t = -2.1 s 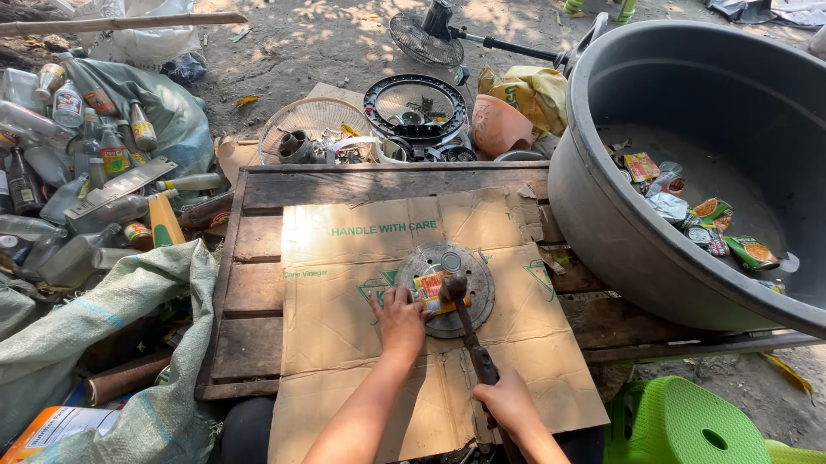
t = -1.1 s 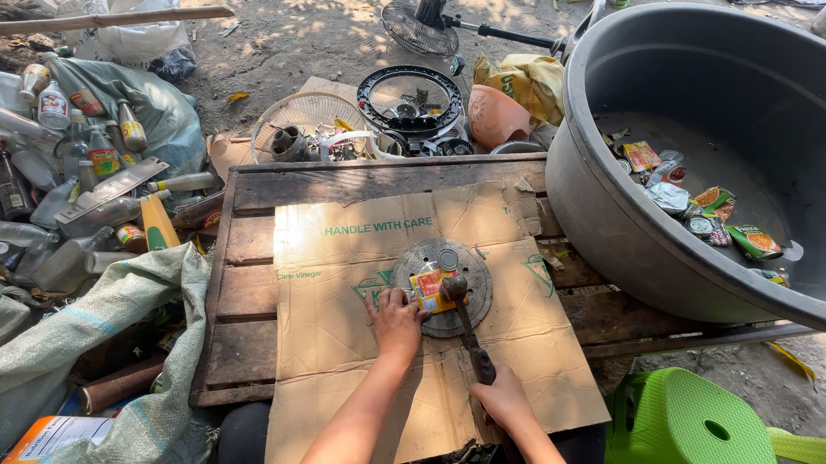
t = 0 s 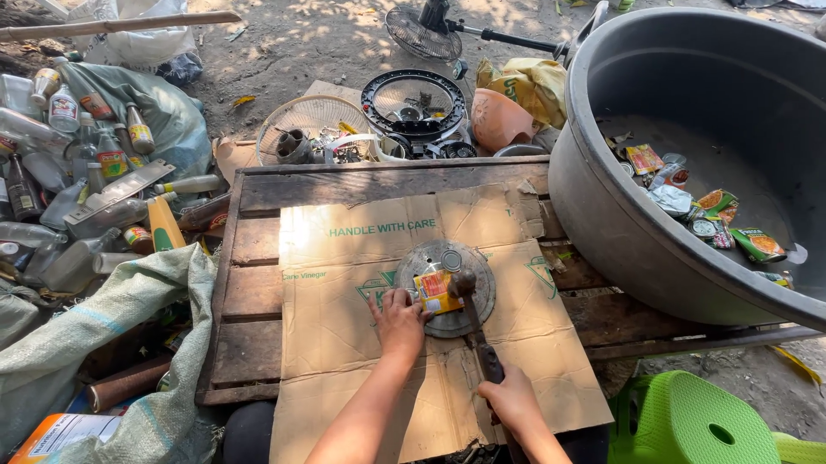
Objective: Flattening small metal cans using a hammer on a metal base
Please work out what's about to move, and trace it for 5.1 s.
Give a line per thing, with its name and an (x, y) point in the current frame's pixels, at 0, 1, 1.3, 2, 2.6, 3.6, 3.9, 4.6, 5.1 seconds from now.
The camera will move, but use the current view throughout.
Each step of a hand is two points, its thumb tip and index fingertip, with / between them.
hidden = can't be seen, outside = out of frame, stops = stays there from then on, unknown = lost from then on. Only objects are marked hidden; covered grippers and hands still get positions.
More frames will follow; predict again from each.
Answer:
metal hammer: (480, 340) (522, 312) (500, 327) (477, 343) (466, 344) (487, 347) (466, 338) (517, 306) (512, 308)
right hand: (486, 388)/(484, 387) (511, 340)/(519, 335) (491, 368)/(491, 359) (476, 386)/(476, 377) (471, 389)/(473, 384) (491, 389)/(491, 389) (474, 382)/(474, 381) (513, 331)/(524, 337) (508, 330)/(526, 321)

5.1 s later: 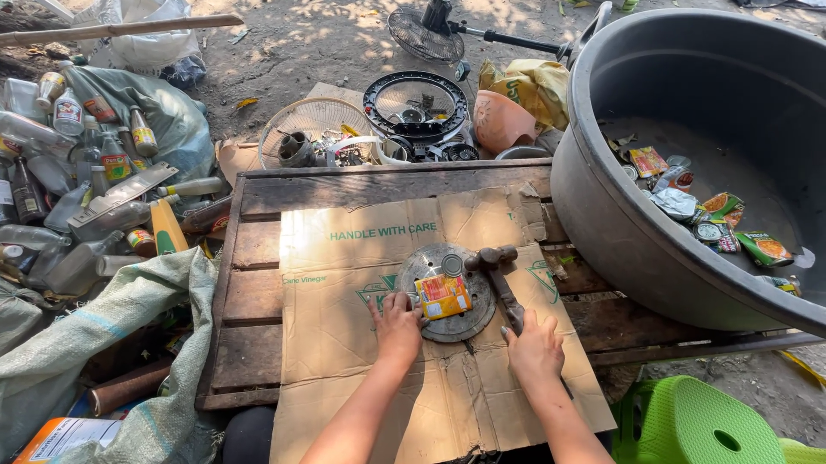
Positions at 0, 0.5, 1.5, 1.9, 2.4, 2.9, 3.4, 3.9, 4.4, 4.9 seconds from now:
flattened yellow and red can: (443, 296) (441, 295) (476, 309) (659, 178) stops
blue and red can: hidden hidden hidden hidden hidden hidden (194, 362) (237, 373) (237, 381) (163, 353)
left hand: (423, 320)/(421, 308) (425, 322)/(422, 308) (465, 336)/(468, 326) (493, 335)/(496, 319) (415, 363)/(418, 357) (306, 388)/(301, 372) (162, 385)/(156, 370) (245, 374)/(234, 366) (246, 384)/(227, 380) (173, 353)/(113, 357)
right hand: (509, 331)/(527, 322) (457, 314)/(471, 296) (504, 324)/(505, 314) (658, 231)/(668, 210) (417, 354)/(406, 347) (362, 352)/(350, 345) (225, 338)/(200, 330) (239, 358)/(229, 352) (234, 357)/(226, 351) (278, 344)/(256, 321)

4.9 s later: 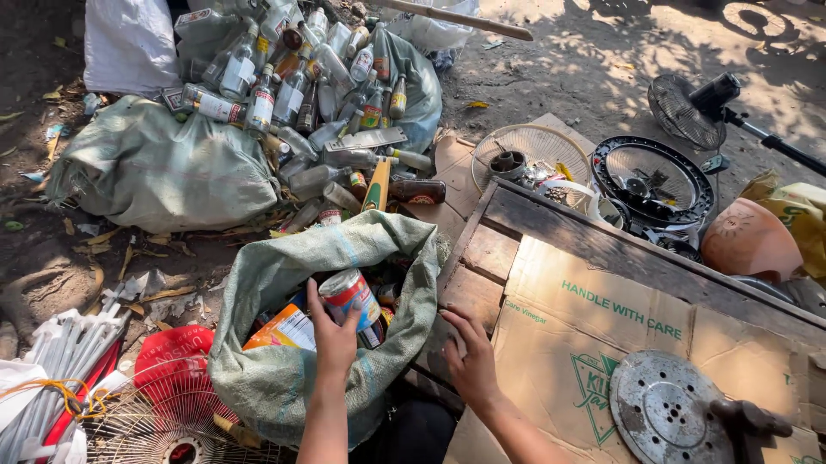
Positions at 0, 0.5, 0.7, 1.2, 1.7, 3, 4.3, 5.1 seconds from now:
blue and red can: (350, 300) (563, 375) (595, 398) (633, 416) (436, 320) (343, 333) stops
small green can: (372, 333) (372, 333) (372, 333) (372, 333) hidden hidden (464, 334) (641, 383)
left hand: (359, 305)/(314, 284) (534, 375)/(536, 375) (579, 413)/(568, 354) (640, 450)/(613, 373) (445, 329)/(404, 318) (375, 329)/(373, 330) (453, 359)/(427, 307) (621, 391)/(635, 363)
right hand: (448, 344)/(441, 315) (568, 415)/(598, 359) (609, 453)/(631, 377) outside/(658, 399) (487, 348)/(487, 316) (403, 356)/(411, 344) (475, 377)/(512, 323) (685, 432)/(706, 410)

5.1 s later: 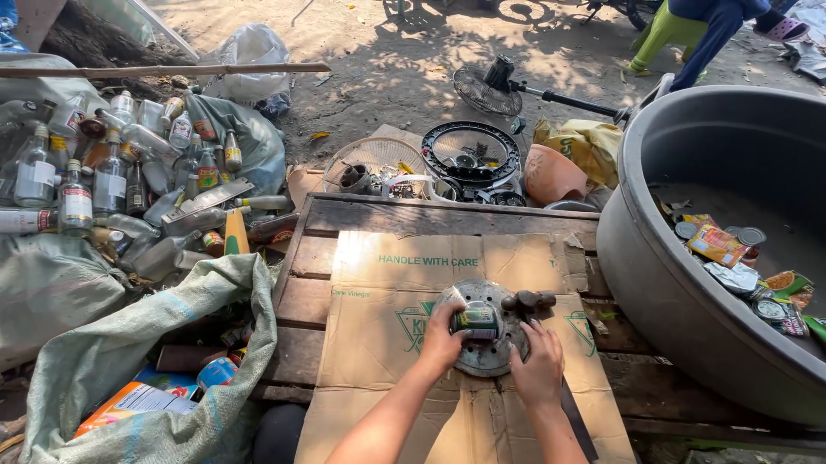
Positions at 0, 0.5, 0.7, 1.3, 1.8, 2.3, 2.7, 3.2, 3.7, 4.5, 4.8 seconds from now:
metal hammer: (549, 358) (544, 349) (540, 347) (542, 350) (541, 358) (519, 375) (520, 373) (527, 356) (504, 369) (516, 365) (529, 362)
right hand: (513, 349)/(523, 325) (542, 372)/(535, 334) (539, 371)/(535, 335) (540, 363)/(544, 332) (528, 374)/(549, 330) (511, 395)/(524, 359) (513, 396)/(529, 361) (513, 381)/(534, 337) (493, 387)/(509, 349) (502, 381)/(507, 361) (510, 374)/(519, 346)

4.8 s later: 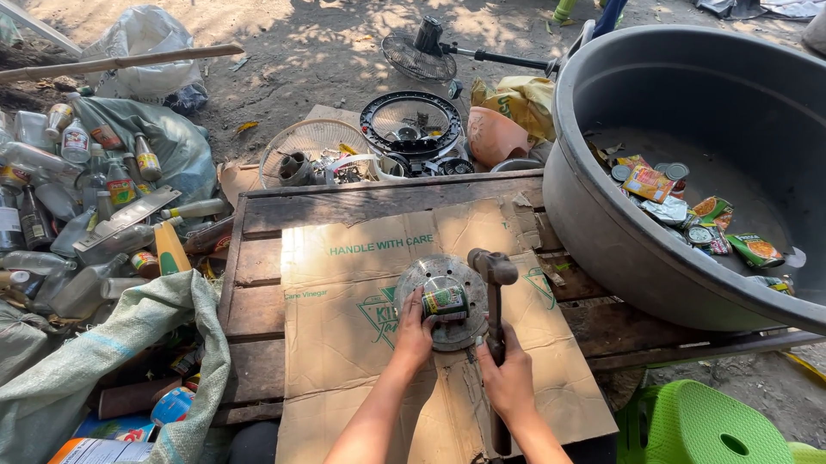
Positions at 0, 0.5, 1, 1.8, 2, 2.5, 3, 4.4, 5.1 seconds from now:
metal hammer: (496, 335) (480, 341) (492, 342) (478, 340) (478, 341) (504, 334) (487, 356) (474, 347) (480, 346)
right hand: (481, 347)/(486, 319) (478, 361)/(485, 338) (482, 356)/(476, 351) (474, 358)/(473, 355) (473, 359)/(473, 359) (490, 354)/(490, 352) (481, 376)/(488, 379) (470, 361)/(469, 355) (476, 366)/(476, 368)

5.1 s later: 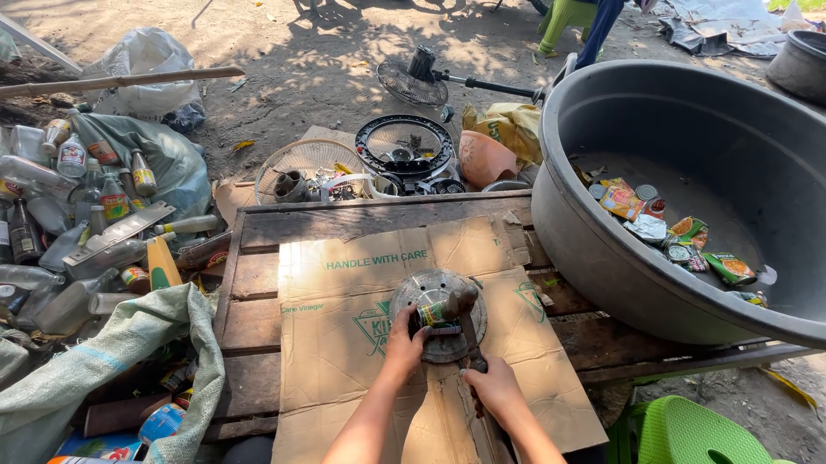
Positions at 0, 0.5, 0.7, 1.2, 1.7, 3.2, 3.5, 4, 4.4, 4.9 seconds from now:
right hand: (470, 376)/(469, 378) (461, 362)/(461, 366) (465, 370)/(464, 364) (467, 380)/(467, 383) (479, 374)/(480, 377) (466, 365)/(463, 363) (463, 367)/(465, 358) (470, 378)/(468, 379) (458, 373)/(459, 378) (465, 381)/(466, 376)

